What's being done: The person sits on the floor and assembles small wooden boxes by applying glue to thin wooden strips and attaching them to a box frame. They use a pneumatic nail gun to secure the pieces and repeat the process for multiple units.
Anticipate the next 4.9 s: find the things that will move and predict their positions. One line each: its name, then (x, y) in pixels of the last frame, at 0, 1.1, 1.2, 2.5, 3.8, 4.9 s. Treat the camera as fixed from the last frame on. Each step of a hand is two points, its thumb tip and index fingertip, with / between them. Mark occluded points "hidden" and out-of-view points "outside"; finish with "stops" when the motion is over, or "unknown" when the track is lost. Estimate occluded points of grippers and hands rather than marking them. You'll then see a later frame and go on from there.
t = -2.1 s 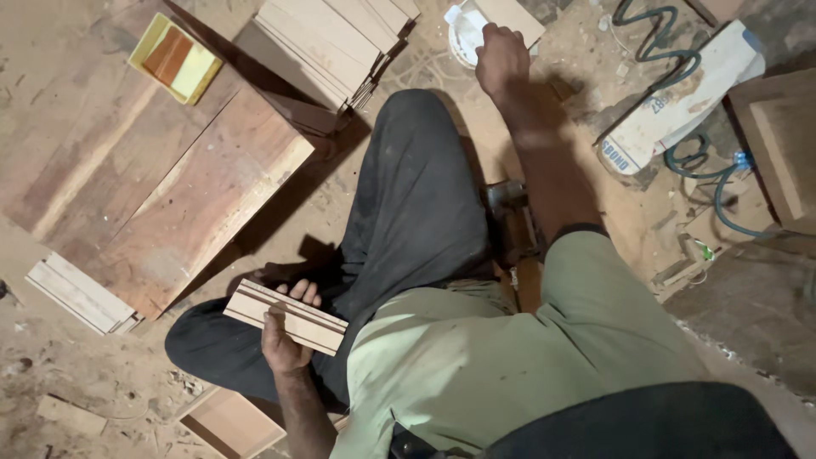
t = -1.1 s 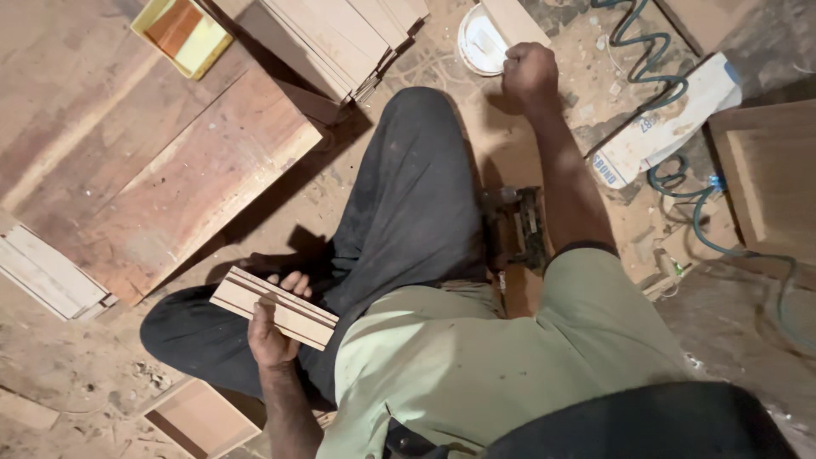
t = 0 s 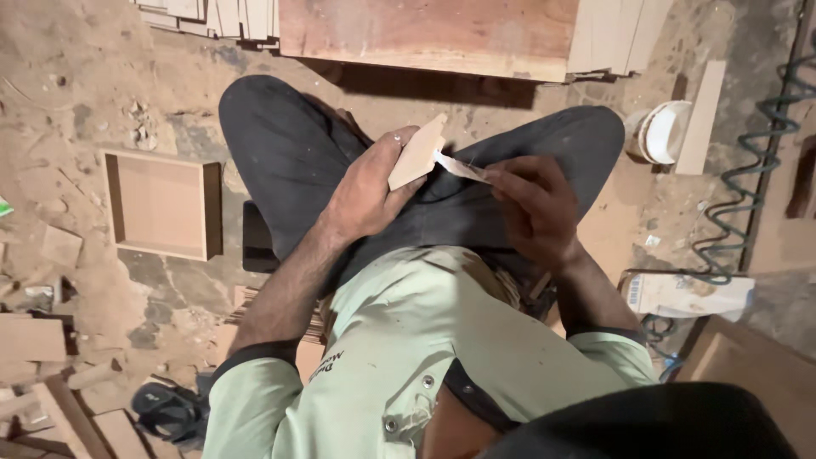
glue spreader: (462, 168) (470, 159) (475, 161) (477, 201) (487, 119) (358, 163)
grooved wooden strip with a brown spot: (416, 156) (416, 163) (420, 166) (425, 195) (341, 147) (323, 116)
grooved wooden strip with a brown spot: (422, 145) (423, 153) (427, 156) (431, 185) (352, 136) (325, 100)
left hand: (423, 176)/(420, 133) (411, 182)/(408, 137) (410, 186)/(410, 137) (425, 214)/(422, 178) (354, 134)/(373, 101) (264, 97)/(304, 61)
right hand: (503, 182)/(493, 174) (510, 178)/(503, 155) (518, 179)/(508, 155) (509, 217)/(497, 201) (500, 157)/(488, 143) (389, 188)/(383, 169)

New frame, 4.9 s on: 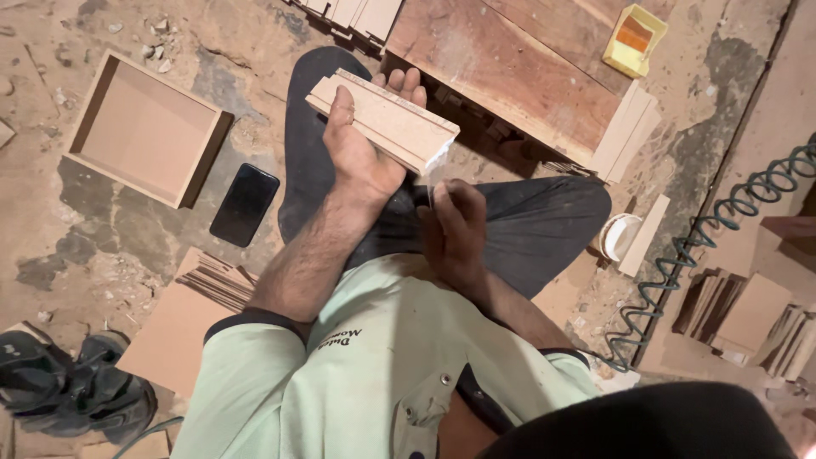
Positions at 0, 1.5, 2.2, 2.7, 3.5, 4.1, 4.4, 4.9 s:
glue spreader: (436, 176) (446, 182) (472, 176) (637, 229) (632, 219) stops
grooved wooden strip with a brown spot: (381, 125) (387, 128) (400, 139) (349, 141) (494, 155) (496, 72) (506, 76) (506, 76)
grooved wooden strip with a brown spot: (389, 112) (393, 116) (404, 132) (360, 129) (481, 146) (505, 64) (535, 24) (527, 31)
left hand: (339, 87)/(385, 74) (346, 91)/(386, 82) (355, 100)/(398, 94) (323, 121)/(354, 97) (449, 156)/(461, 118) (388, 179)/(391, 155) (345, 172)/(345, 146) (258, 179)/(250, 160)
right hand: (424, 207)/(435, 189) (446, 213)/(450, 197) (477, 191)/(480, 185) (645, 230)/(654, 220) (501, 217)/(528, 186) (518, 125)/(533, 84) (554, 68)/(570, 36) (556, 69)/(560, 45)

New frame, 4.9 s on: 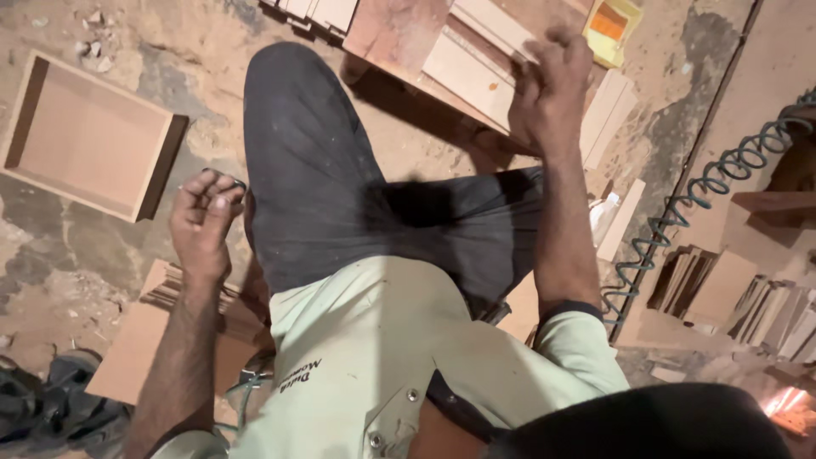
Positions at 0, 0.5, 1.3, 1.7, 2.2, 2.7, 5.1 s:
grooved wooden strip with a brown spot: (497, 28) (487, 5) hidden hidden hidden (507, 33) (507, 33)
thin brown base panel: (138, 351) (138, 351) (138, 351) (164, 361) (169, 352) (183, 244) hidden
left hand: (223, 195)/(213, 174) (249, 189)/(241, 171) (128, 296)/(97, 287) (187, 293)/(153, 287) (140, 310)/(119, 317) (115, 189)/(100, 189) unknown
right hand: (529, 65)/(532, 41) (497, 42)/(495, 8) (503, 107)/(530, 85) (414, 190)/(416, 164) (422, 183)/(424, 161) (396, 205)/(390, 165) (584, 116)/(586, 155)

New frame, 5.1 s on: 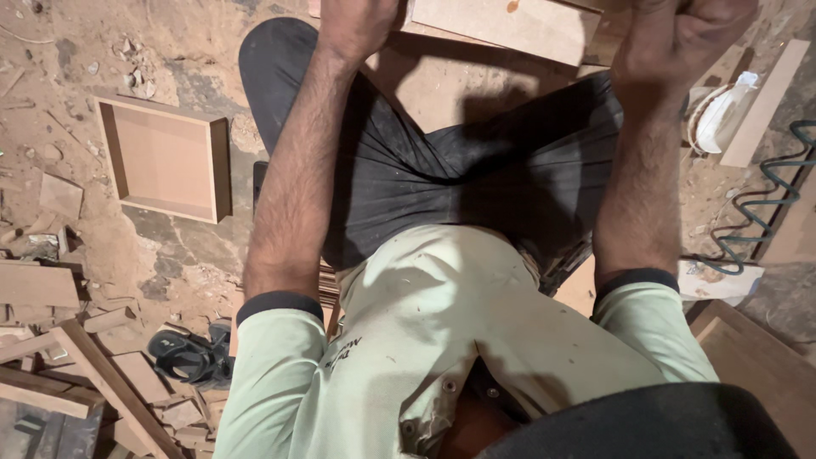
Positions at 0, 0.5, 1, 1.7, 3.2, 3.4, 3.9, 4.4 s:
plain grooved wooden side strip: hidden hidden hidden (676, 2) (739, 62) (779, 27) (749, 13) (733, 27)

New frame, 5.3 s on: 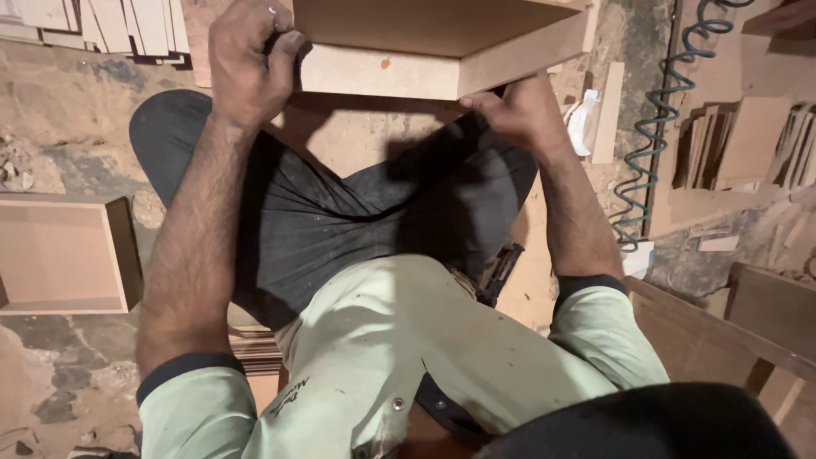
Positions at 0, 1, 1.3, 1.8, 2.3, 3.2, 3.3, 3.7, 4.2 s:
grooved wooden strip with a brown spot: hidden hidden outside outside (459, 18) outside outside outside (453, 10)
thin brown base panel: (414, 23) (399, 33) stops
plain grooved wooden side strip: (527, 54) (519, 18) (489, 31) (489, 50) (492, 53) (466, 21) (468, 22) (469, 20) (485, 28)
left hand: (291, 36)/(282, 46) outside (195, 23)/outside (130, 33)/outside (353, 39)/(402, 3) (307, 18)/outside (304, 18)/outside (300, 14)/outside (339, 32)/outside
right hand: (468, 99)/(476, 75) (462, 81)/(475, 44) (448, 87)/(464, 45) (526, 39)/outside (482, 43)/outside (447, 56)/outside (447, 58)/outside (449, 58)/outside (457, 63)/outside

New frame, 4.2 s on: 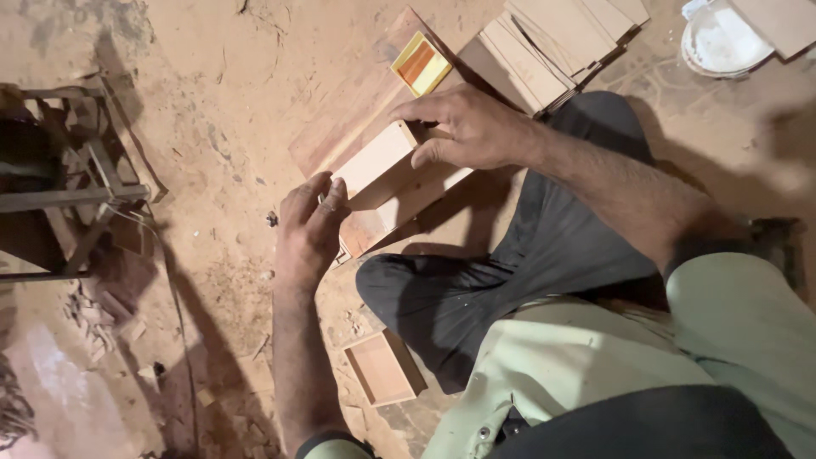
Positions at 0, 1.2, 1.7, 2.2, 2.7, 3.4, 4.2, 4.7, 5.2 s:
grooved wooden strip with a brown spot: (370, 161) (343, 169) stops
plain grooved wooden side strip: (418, 134) (514, 43) (500, 36) (513, 35) (503, 69) (502, 84) (503, 92) stops
plain grooved wooden side strip: hidden hidden (337, 202) (313, 217) (311, 174) (322, 185) (350, 218) (354, 216) (376, 199)
left hand: (348, 206)/(343, 178) (357, 225)/(349, 228) (370, 216)/(352, 206) (292, 222)/(288, 220) (292, 157)/(298, 162) (331, 182)/(322, 165) (390, 224)/(362, 195) (396, 220)/(363, 192) (409, 215)/(380, 184)
right hand: (413, 167)/(391, 115) (509, 115)/(507, 87) (501, 106)/(495, 78) (511, 107)/(520, 86) (496, 134)/(496, 111) (496, 140)/(489, 112) (498, 145)/(487, 112) (499, 147)/(489, 120) (494, 152)/(479, 119)

